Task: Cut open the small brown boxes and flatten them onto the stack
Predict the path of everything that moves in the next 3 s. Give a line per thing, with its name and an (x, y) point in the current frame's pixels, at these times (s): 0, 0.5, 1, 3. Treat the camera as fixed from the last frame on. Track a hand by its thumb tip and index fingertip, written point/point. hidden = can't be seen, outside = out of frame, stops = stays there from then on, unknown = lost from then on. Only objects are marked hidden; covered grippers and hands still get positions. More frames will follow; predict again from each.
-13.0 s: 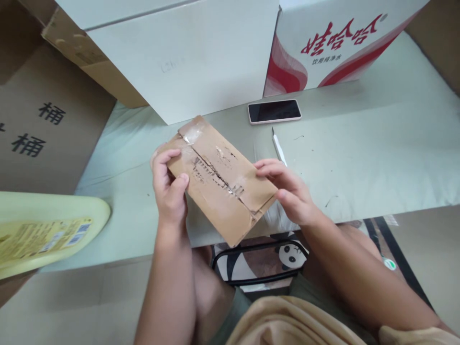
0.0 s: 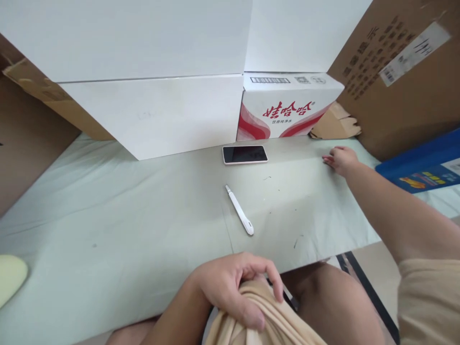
small brown taped box: (57, 103) (57, 103) (36, 97) (157, 203)
left hand: outside/(270, 304) outside/(242, 329) unknown
right hand: (327, 145)/(335, 147) (285, 145)/(283, 143) (68, 152)/(57, 146) (227, 213)/(236, 220)

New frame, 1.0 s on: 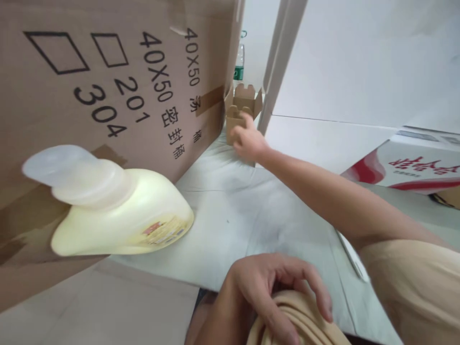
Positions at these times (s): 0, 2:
small brown taped box: (242, 110) (353, 206)
left hand: outside/(323, 320) (274, 224)/(273, 216)
right hand: (237, 145)/(233, 139) (420, 240)/(404, 249)

